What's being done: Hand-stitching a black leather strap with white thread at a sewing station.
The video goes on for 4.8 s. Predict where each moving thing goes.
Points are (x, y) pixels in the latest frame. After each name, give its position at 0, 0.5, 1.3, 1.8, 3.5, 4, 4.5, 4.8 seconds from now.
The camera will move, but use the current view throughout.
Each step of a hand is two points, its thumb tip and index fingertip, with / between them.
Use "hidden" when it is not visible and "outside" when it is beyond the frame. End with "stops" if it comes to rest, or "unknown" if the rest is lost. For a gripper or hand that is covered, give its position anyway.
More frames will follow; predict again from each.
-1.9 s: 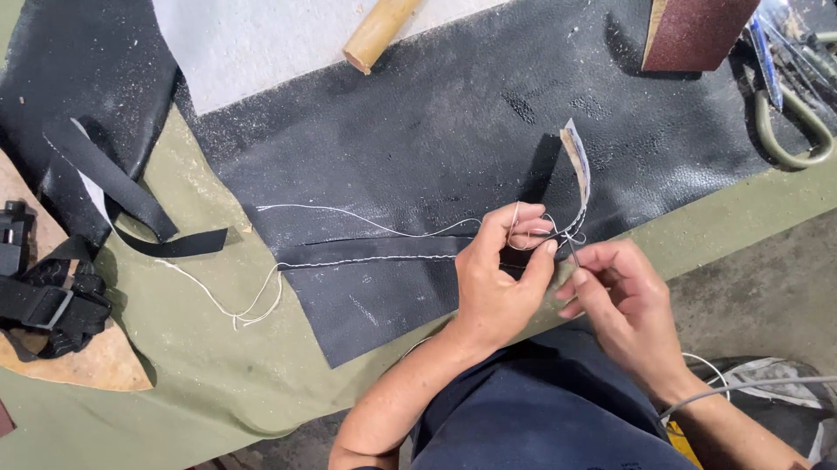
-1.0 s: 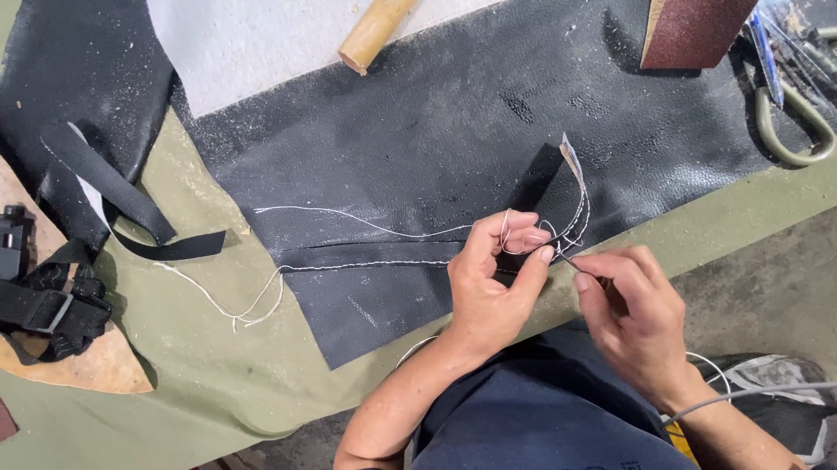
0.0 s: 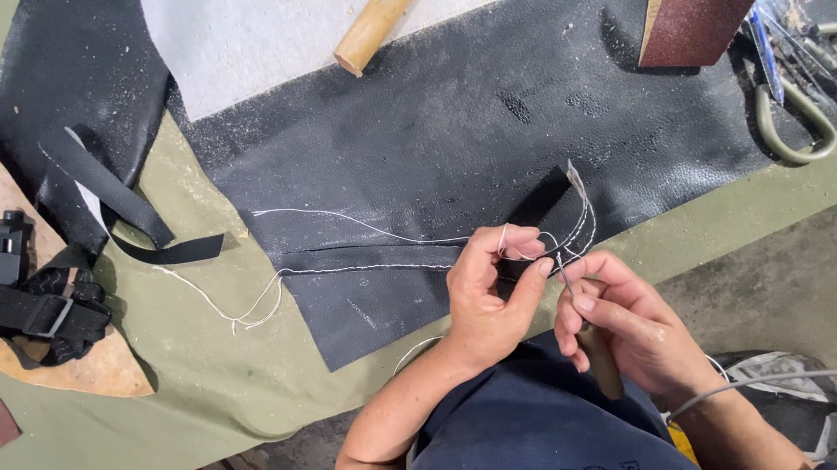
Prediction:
black leather strap with white stitching: (439, 257) (436, 258) (441, 260) (440, 259) (445, 257) (424, 258) (437, 262) (415, 272)
wooden-handled stitching awl: (595, 346) (598, 335) (598, 334) (597, 335) (596, 289) hidden hidden hidden
white thread: (379, 230) (378, 229) (380, 235) (382, 233) (394, 237) (594, 241) (413, 246) (393, 253)
left hand: (543, 261)/(529, 236) (540, 260)/(523, 234) (545, 264)/(531, 239) (545, 265)/(530, 240) (545, 267)/(535, 225) (518, 260)/(484, 204) (529, 283)/(476, 195) (518, 305)/(435, 217)
right hand: (578, 298)/(566, 281) (583, 298)/(581, 288) (580, 299)/(578, 289) (579, 300)/(577, 290) (594, 300)/(592, 291) (819, 239)/(824, 229) (767, 271)/(762, 235) (554, 288)/(538, 276)

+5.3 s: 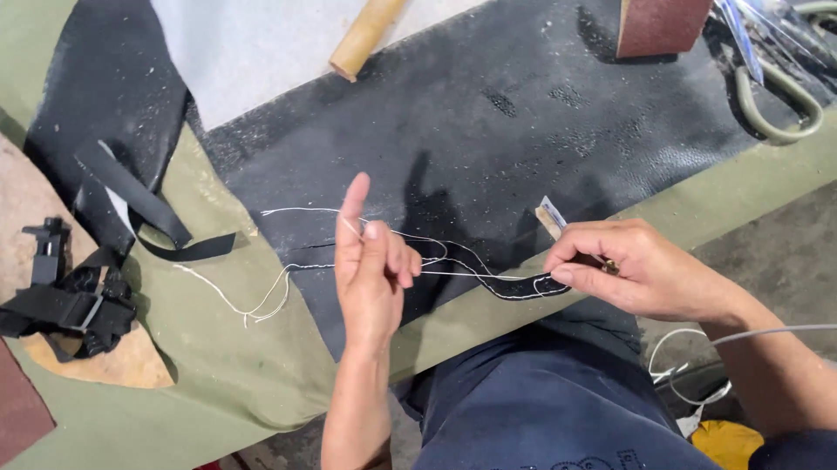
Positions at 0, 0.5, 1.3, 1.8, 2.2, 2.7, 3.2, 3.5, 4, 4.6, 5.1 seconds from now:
black leather strap with white stitching: (451, 260) (448, 251) (453, 246) (461, 247) (516, 271) (455, 255) (456, 268) (472, 270) (405, 246) (393, 242) (385, 250)
wooden-handled stitching awl: (595, 261) (590, 230) (612, 263) (610, 270) (601, 270) (589, 269) (565, 236) (552, 218) (531, 191) (553, 166) (537, 186)
white thread: (438, 258) (366, 239) (475, 268) (363, 250) (331, 265) (337, 266) (339, 263) (298, 264) (239, 258) (243, 253) (277, 252)
left hand: (377, 224)/(362, 180) (235, 232)/(234, 226) (456, 272)/(459, 312) (259, 286)/(223, 244) (508, 279)/(507, 268) (410, 270)/(418, 307) (494, 288)/(492, 245) (475, 278)/(453, 288) (388, 242)/(359, 274) (365, 254)/(353, 264) (359, 265)/(331, 246)
right hand: (556, 272)/(554, 279) (555, 233)/(555, 246) (558, 254)/(551, 253) (567, 263)/(558, 257) (573, 270)/(563, 266) (540, 275)/(536, 273) (528, 270)/(524, 266) (553, 263)/(542, 251) (495, 214)/(511, 229) (525, 190)/(535, 194) (498, 219)/(490, 186)

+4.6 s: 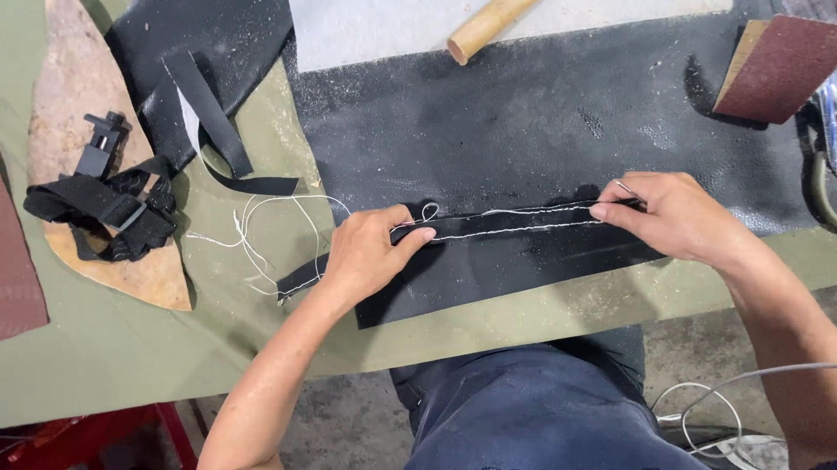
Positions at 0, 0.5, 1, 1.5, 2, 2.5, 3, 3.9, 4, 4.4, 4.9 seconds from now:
wooden-handled stitching awl: (629, 195) (614, 208) (591, 273) (646, 295) (706, 309) (686, 287) (731, 294) (619, 243) (618, 243) (621, 241) (625, 238)
white thread: (307, 198) (335, 206) stops
left hand: (430, 230)/(411, 237) (421, 239)/(401, 213) (479, 295)/(461, 240) (505, 301)/(469, 238) (507, 296)/(470, 238) (573, 295)/(551, 221) (565, 296)/(544, 225) (514, 312)/(477, 239) (493, 312)/(452, 242) (434, 309)/(384, 255) (252, 275)/(222, 249)
right hand: (596, 210)/(601, 217) (565, 230)/(564, 197) (518, 260)/(482, 232) (567, 264)/(536, 226) (629, 264)/(598, 221) (599, 259)/(567, 217) (646, 249)/(606, 216) (636, 253)/(599, 210) (637, 253)/(600, 210) (636, 252)/(602, 209) (633, 244)/(601, 205)

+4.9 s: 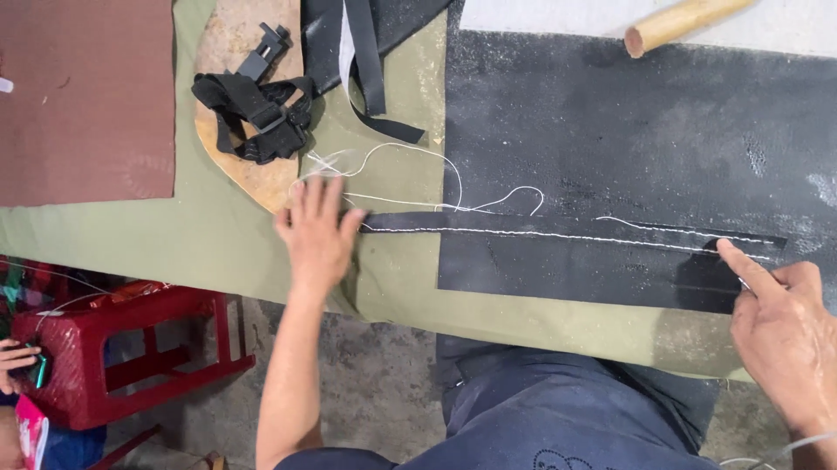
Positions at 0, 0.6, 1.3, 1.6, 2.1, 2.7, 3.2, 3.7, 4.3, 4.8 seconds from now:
wooden-handled stitching awl: (745, 286) (720, 282) (689, 276) (690, 280) (692, 280) (689, 279) (690, 279) (692, 278) (691, 280) (708, 287)
white thread: (445, 162) (445, 162) (486, 135) (476, 104) (499, 117) (457, 152) (469, 187) (449, 179) (577, 181) hidden
left hand: (360, 206)/(338, 175) (410, 187)/(413, 173) (386, 72)/(376, 37) (265, 5)/outside (570, 191)/(589, 165) (253, 46)/(246, 47) (413, 129)/(430, 115) (540, 176)/(573, 171) (556, 162)/(581, 145) unknown
right hand: (753, 295)/(729, 245) (739, 286)/(747, 236) (688, 281)/(680, 236) (687, 281)/(681, 237) (689, 278)/(683, 234) (688, 278)/(679, 235) (686, 276)/(679, 235) (691, 275)/(683, 233) (692, 275)/(682, 238) (711, 278)/(705, 246)

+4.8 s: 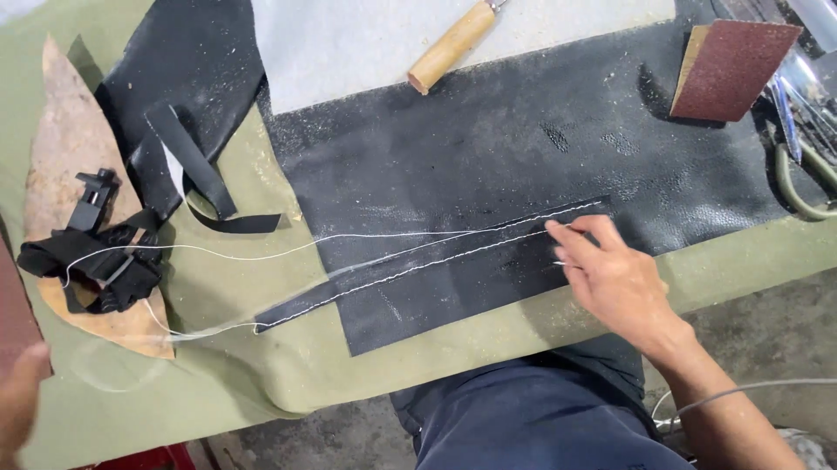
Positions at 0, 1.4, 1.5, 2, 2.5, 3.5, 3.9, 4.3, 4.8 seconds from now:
black leather strap with white stitching: (438, 253) (474, 236) (478, 237) (496, 233) (403, 270) (469, 252) (479, 258) stops
wooden-handled stitching awl: (565, 265) hidden hidden hidden (516, 245) (528, 231) (525, 243) (520, 267) (519, 266)
right hand: (563, 257)/(549, 230) (589, 237)/(566, 226) (573, 231)/(552, 215) (539, 234)/(520, 220) (530, 250)/(512, 243) (540, 241)/(516, 244) (535, 253)/(515, 254) (526, 273)/(504, 259) (524, 271)/(505, 260)

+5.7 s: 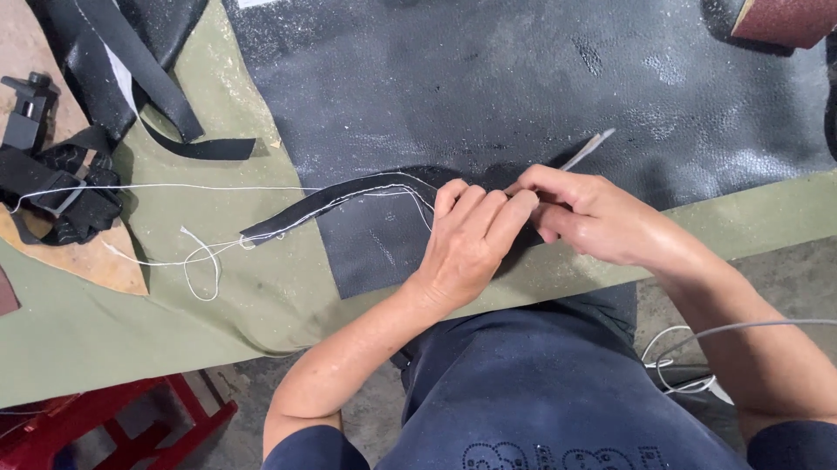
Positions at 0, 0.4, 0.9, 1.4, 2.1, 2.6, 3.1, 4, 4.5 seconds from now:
black leather strap with white stitching: (429, 181) (438, 187) (443, 184) (500, 224) (410, 226) (414, 222) (429, 222) (417, 219) (438, 222)
wooden-handled stitching awl: (545, 200) (535, 194) (523, 187) (544, 213) (553, 224) (553, 217) (552, 214) (552, 217) (552, 222)
white thread: (314, 188) (314, 188) (314, 188) (314, 188) (359, 188) (369, 183) stops
left hand: (510, 205)/(532, 199) (517, 194)/(528, 193) (521, 197)/(534, 194) (505, 225)/(507, 182) (522, 192)/(521, 200) (525, 220)/(514, 237) (544, 228)/(525, 216) (530, 210)/(514, 206) (531, 225)/(534, 173)
right hand: (541, 209)/(517, 216) (535, 199)/(506, 201) (538, 196)/(519, 195) (550, 219)/(541, 220) (559, 231)/(551, 227) (561, 225)/(553, 222) (564, 222)/(554, 218) (562, 225)/(555, 220) (563, 234)/(555, 207)

